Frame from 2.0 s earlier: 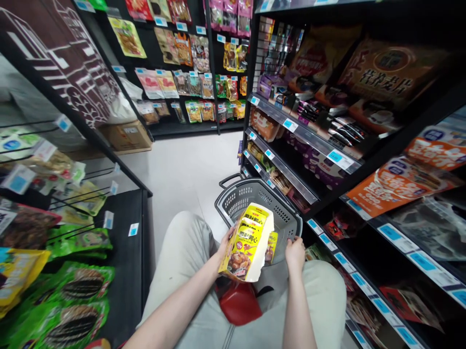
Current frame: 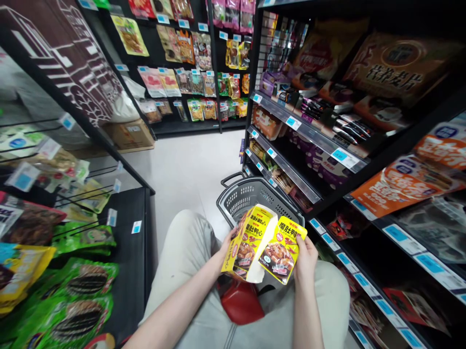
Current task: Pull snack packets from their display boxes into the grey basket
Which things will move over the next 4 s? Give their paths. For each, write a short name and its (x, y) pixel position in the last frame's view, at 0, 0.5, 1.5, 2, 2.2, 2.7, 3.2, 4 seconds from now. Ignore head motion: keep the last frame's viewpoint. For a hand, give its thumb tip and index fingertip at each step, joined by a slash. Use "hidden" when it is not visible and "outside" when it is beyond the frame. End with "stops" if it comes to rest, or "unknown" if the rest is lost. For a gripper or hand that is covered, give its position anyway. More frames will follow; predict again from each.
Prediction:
yellow snack packet: (282, 249) (285, 249) (319, 274) (321, 274) (321, 274) (321, 275) (317, 266) hidden
right hand: (294, 233)/(296, 234) (295, 233)/(296, 235) (313, 240)/(303, 246) (317, 241)/(305, 244) unknown

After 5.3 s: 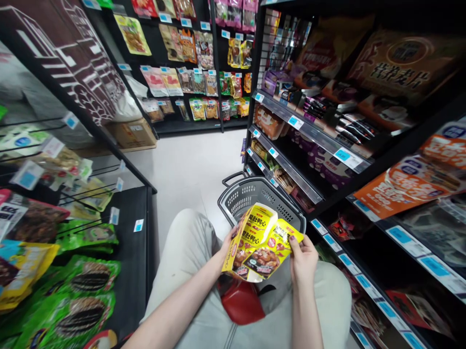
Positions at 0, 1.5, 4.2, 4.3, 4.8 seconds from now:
yellow snack packet: (275, 250) (313, 280) hidden hidden hidden
right hand: (289, 236)/(289, 238) (310, 247)/(309, 243) unknown

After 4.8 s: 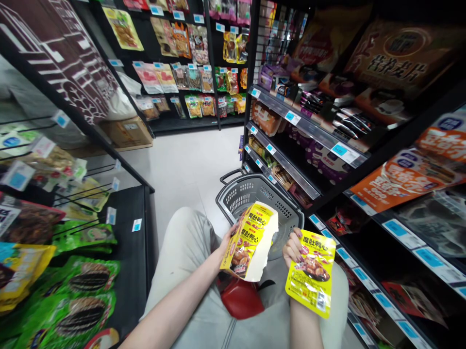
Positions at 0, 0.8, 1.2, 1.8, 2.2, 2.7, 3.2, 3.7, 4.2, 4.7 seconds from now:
yellow snack packet: hidden (316, 277) (316, 277) (295, 246) (287, 235) (286, 237) (284, 229) hidden hidden hidden
yellow snack packet: hidden hidden hidden hidden hidden hidden hidden hidden (255, 236) (271, 249)

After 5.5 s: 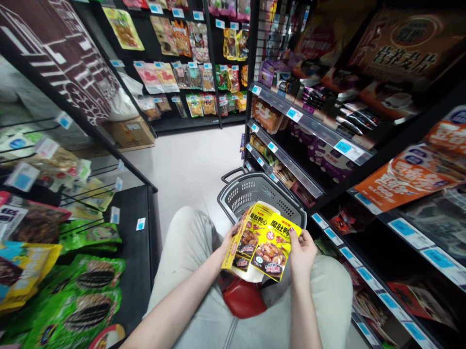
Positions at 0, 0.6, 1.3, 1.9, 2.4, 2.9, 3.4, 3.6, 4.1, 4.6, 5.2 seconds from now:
yellow snack packet: (275, 247) (320, 271) (320, 271) (320, 271) (320, 271) (320, 271) (319, 270) (319, 270) (319, 270) (304, 247) hidden
right hand: (290, 228)/(291, 236) (319, 238)/(309, 240) (324, 235)/(311, 231) (316, 239)/(318, 245) (316, 237)/(320, 244) (313, 237)/(318, 243) (312, 238)/(318, 243) (311, 238)/(317, 243) (313, 237)/(319, 244) (312, 237)/(312, 238) (299, 229)/(299, 227)

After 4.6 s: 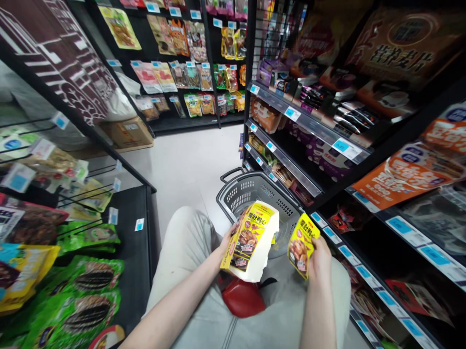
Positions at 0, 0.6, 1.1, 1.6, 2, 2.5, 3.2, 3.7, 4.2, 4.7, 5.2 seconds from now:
yellow snack packet: hidden hidden (258, 239) (257, 239) (256, 246) (272, 246) (271, 248) (288, 247) (316, 271) (317, 271) (319, 274)
right hand: (311, 235)/(310, 237) (298, 228)/(297, 226) (260, 237)/(268, 219) (256, 240)/(262, 224) (267, 246)/(261, 242) (290, 227)/(291, 228) (287, 228)/(286, 228) (298, 228)/(296, 226) (316, 242)/(310, 229) (316, 240)/(312, 236) (336, 257)/(305, 240)

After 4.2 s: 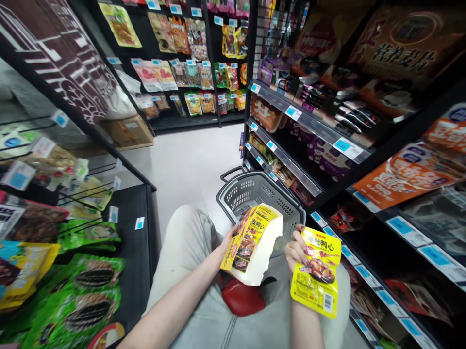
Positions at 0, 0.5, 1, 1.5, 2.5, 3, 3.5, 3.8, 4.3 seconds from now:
yellow snack packet: (317, 270) (317, 271) (319, 274) (318, 272) (316, 270) (317, 270) (303, 232) (276, 235) hidden
right hand: (317, 242)/(310, 229) (317, 240)/(313, 236) (336, 257)/(306, 240) (326, 251)/(305, 237) (326, 251)/(307, 235) (316, 242)/(302, 234) (318, 236)/(321, 234) (303, 228)/(303, 226) (257, 237)/(268, 222)

